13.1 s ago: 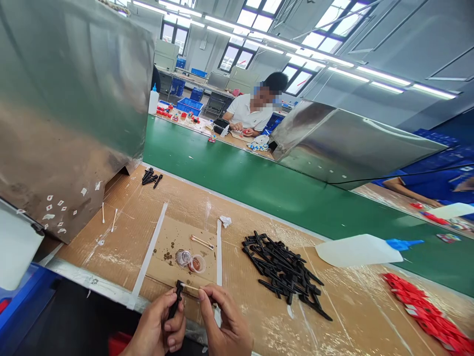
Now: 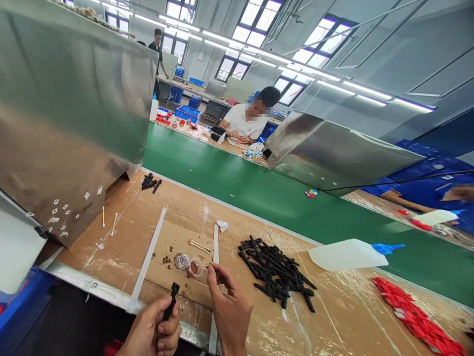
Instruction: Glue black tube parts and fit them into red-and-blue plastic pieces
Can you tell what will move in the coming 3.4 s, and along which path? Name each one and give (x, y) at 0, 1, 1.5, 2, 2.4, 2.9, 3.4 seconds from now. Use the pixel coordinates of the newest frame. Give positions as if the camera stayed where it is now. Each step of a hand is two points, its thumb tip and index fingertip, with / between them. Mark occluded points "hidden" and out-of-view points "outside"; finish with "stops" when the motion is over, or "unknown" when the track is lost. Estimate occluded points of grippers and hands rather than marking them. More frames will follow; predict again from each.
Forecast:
wooden cotton swab: (202, 267) (193, 288) (187, 289) stops
right hand: (209, 270)/(210, 266) (203, 294)/(203, 291) (196, 294)/(194, 291) (195, 295)/(194, 292) stops

